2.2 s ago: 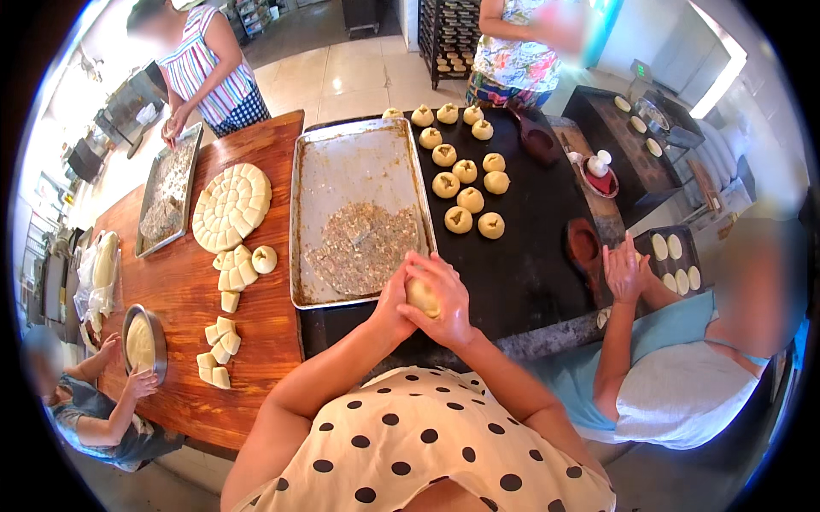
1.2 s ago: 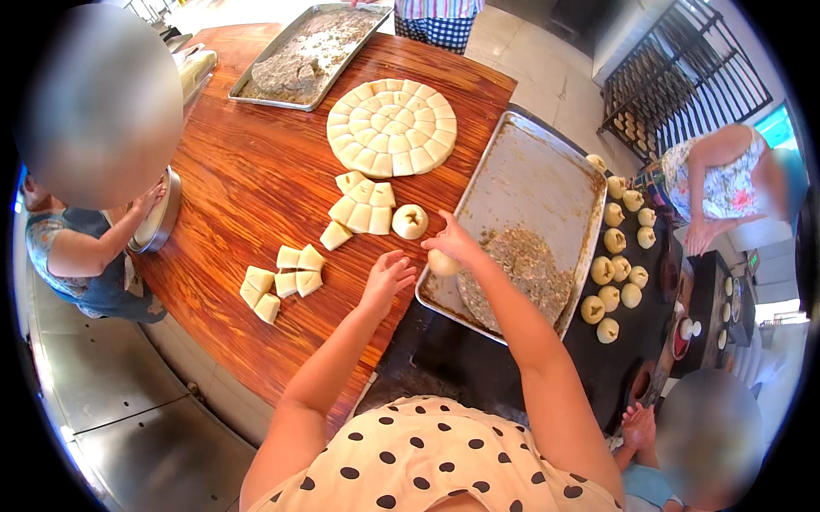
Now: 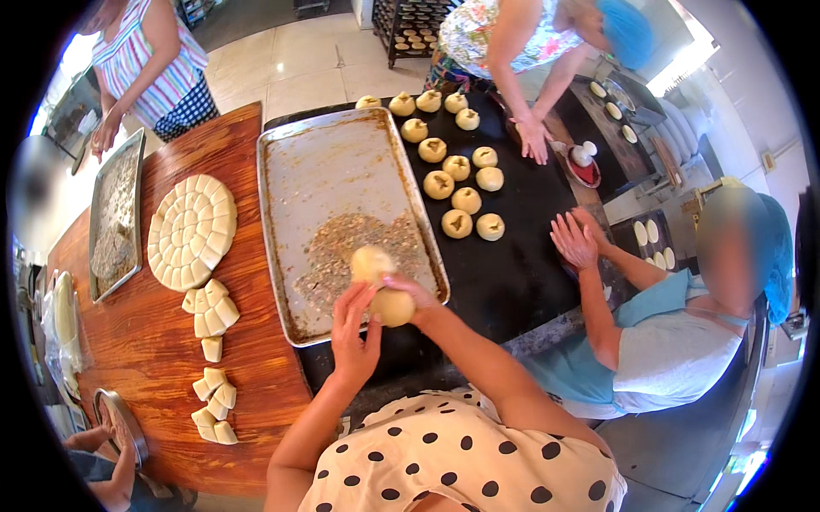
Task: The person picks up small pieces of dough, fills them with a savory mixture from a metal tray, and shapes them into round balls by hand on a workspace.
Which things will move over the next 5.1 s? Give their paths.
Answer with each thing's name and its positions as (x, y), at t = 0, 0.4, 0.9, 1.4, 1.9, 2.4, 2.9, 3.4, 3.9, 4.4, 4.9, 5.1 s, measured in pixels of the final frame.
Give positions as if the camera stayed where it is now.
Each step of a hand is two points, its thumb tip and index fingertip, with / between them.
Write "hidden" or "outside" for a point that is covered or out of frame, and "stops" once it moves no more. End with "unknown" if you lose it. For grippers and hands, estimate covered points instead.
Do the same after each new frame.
smooth filled dough ball: (392, 307) (516, 224) (534, 227) stops
filled dough ball with pinched top: (372, 266) (520, 196) (521, 203) stops
bunch of cut dough pieces: (214, 404) (214, 404) (214, 404) (216, 407) (229, 411) (386, 364) (385, 354) (376, 358) stops
pale dough piece: hidden hidden hidden hidden hidden (429, 357) (421, 350) (467, 329) (482, 325) (480, 334) (474, 331) (474, 327)
left hand: (369, 315)/(375, 292) (403, 336)/(406, 326) (244, 407)/(228, 405) (242, 426)/(194, 409) (241, 426)/(213, 406) (382, 388)/(347, 354) (380, 384)/(364, 361) (442, 350)/(449, 325) (478, 330)/(476, 315) (468, 345)/(464, 339) (455, 331)/(454, 328) (450, 330)/(450, 328)
right hand: (382, 276)/(366, 265) (514, 202)/(523, 191) (361, 327)/(353, 310) (252, 397)/(203, 375) (260, 415)/(237, 377) (427, 368)/(433, 340) (420, 361)/(426, 338) (470, 330)/(467, 320) (490, 315)/(484, 309) (478, 303)/(483, 289) (471, 295)/(491, 280) (468, 292)/(489, 274)

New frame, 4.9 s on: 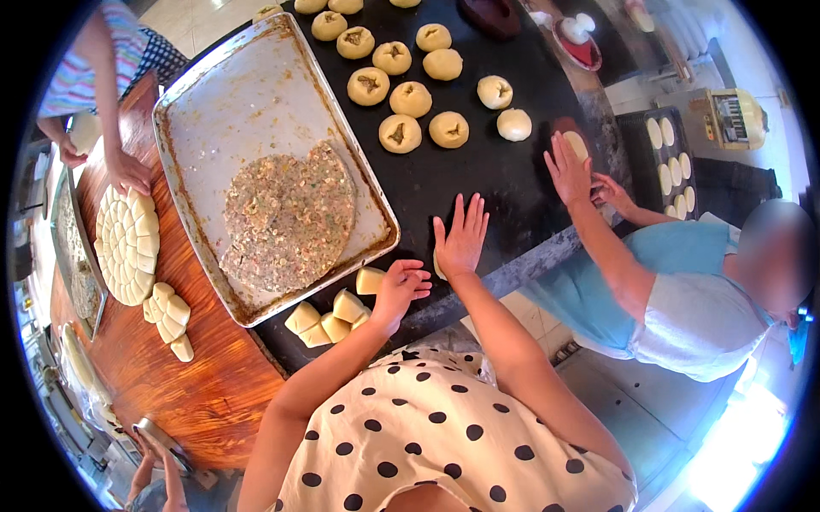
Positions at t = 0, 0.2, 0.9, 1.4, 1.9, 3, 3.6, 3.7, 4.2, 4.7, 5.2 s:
pale dough piece: (447, 264) (446, 260) (445, 261) (443, 258) (447, 253) (280, 320) (269, 308) (269, 304) (286, 301) (315, 284) (302, 294)
chunk of brown savory filling: hidden hidden hidden hidden hidden (271, 205) (282, 227) (270, 263) (287, 299) (319, 282) (301, 292)
left hand: (420, 272)/(421, 264) (410, 277)/(412, 270) (404, 300)/(403, 279) (423, 276)/(422, 242) (427, 309)/(430, 272) (278, 329)/(286, 314) (253, 308)/(263, 290) (247, 304)/(261, 284) (259, 294)/(275, 267) (292, 278)/(297, 254) (269, 266)/(285, 248)
right hand: (438, 218)/(464, 196) (434, 215)/(460, 188) (415, 218)/(437, 187) (441, 232)/(461, 202) (471, 242)/(479, 229) (273, 216)/(265, 189) (293, 251)/(267, 214) (284, 286)/(257, 243) (292, 296)/(289, 243) (330, 259)/(315, 234) (294, 257)/(284, 240)

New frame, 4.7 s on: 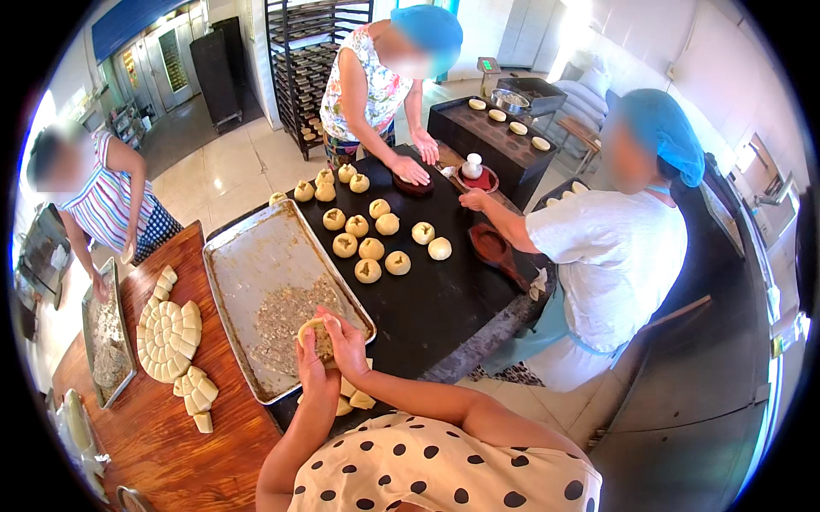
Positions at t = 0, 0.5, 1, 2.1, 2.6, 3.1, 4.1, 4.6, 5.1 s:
pale dough piece: (319, 340) (311, 351) (309, 334) (295, 332) (286, 344) (292, 329) (304, 322) (301, 333) (308, 329)
chunk of brown savory filling: (322, 339) (310, 350) hidden hidden (282, 342) (293, 327) (304, 320) (298, 329) (306, 327)
left hand: (305, 332)/(308, 325) (291, 325)/(302, 321) (281, 319)/(307, 318) (286, 321)/(293, 318) (261, 321)/(280, 318) (260, 310)/(287, 307) (277, 308)/(300, 304) (273, 306)/(297, 306) (290, 312)/(301, 307)
right hand: (327, 318)/(319, 311) (307, 320)/(301, 318) (291, 331)/(288, 322) (293, 315)/(290, 311) (286, 311)/(276, 311) (297, 305)/(286, 302) (310, 298)/(295, 297) (303, 304)/(286, 305) (306, 312)/(296, 302)

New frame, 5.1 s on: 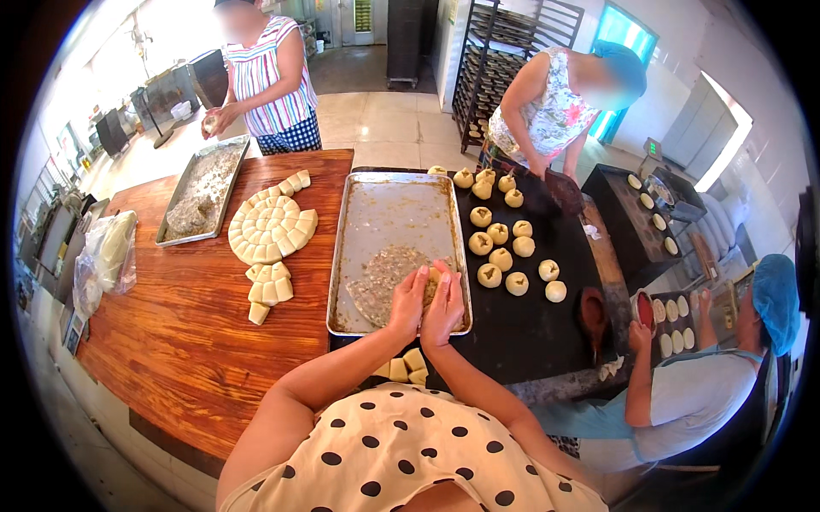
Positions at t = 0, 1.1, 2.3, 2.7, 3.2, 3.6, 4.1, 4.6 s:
pale dough piece: (430, 292) (451, 310) (452, 321) (464, 312) (458, 306) (460, 308) (467, 309) (459, 300)
chunk of brown savory filling: (430, 289) (454, 306) hidden (467, 309) hidden hidden hidden hidden
left hand: (425, 269)/(432, 271) (457, 313)/(463, 289) (459, 286)/(460, 277) (419, 243)/(453, 249) (416, 253)/(472, 262) (424, 256)/(477, 265) (423, 255)/(481, 265) (427, 259)/(471, 270)
right hand: (443, 277)/(436, 264) (426, 332)/(460, 275) (467, 293)/(460, 271) (440, 308)/(454, 294) (447, 298)/(457, 289) (450, 299)/(466, 288) (476, 291)/(488, 292) (450, 302)/(465, 274)

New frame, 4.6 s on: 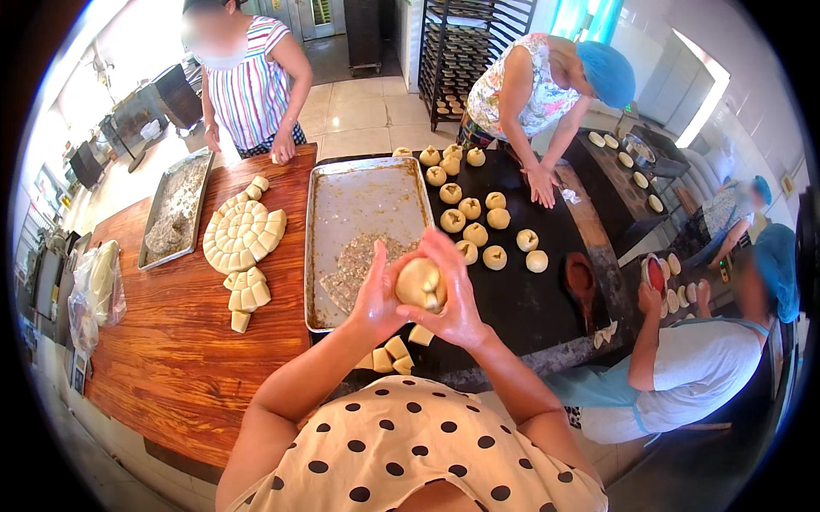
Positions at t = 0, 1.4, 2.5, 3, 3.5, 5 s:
pale dough piece: (420, 284) (418, 281) (422, 292) (411, 291) (395, 289) (408, 321)
left hand: (382, 245)/(432, 251) (407, 248)/(430, 247) (401, 264)/(433, 270) (389, 263)/(412, 266) (371, 264)/(395, 266) (399, 281)/(427, 292)
right hand: (409, 288)/(420, 257) (424, 277)/(422, 243) (439, 300)/(443, 285) (422, 278)/(424, 276) (398, 286)/(400, 280) (422, 304)/(421, 295)

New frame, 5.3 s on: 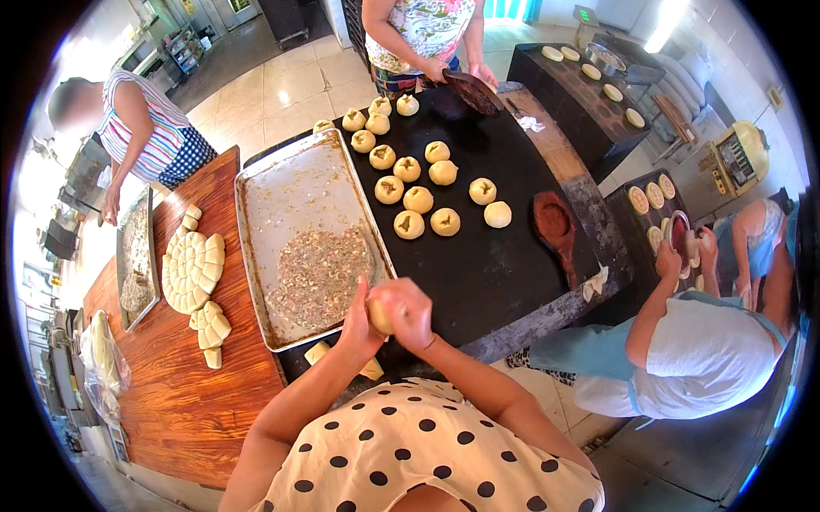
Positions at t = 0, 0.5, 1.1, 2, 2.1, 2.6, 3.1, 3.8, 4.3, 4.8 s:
pale dough piece: (383, 314) (453, 195) stops
pale dough piece: (376, 333) (376, 333) (380, 329) (443, 329) (440, 329) (439, 322) (443, 321) (442, 321) (427, 331) (295, 366)
left hand: (362, 279)/(390, 285) (337, 332)/(349, 331) (366, 344)/(372, 342) (409, 337)/(417, 333) (404, 337)/(413, 334) (392, 347)/(402, 346) (391, 353)/(401, 352) (385, 356)/(396, 356) (373, 344)/(387, 343) (284, 360)/(304, 345)
right hand: (390, 293)/(383, 293) (448, 221)/(450, 209) (378, 337)/(383, 322) (429, 304)/(436, 283) (429, 304)/(436, 280) (416, 292)/(429, 267) (416, 307)/(432, 280) (459, 304)/(472, 287) (433, 332)/(444, 326) (287, 295)/(287, 283)

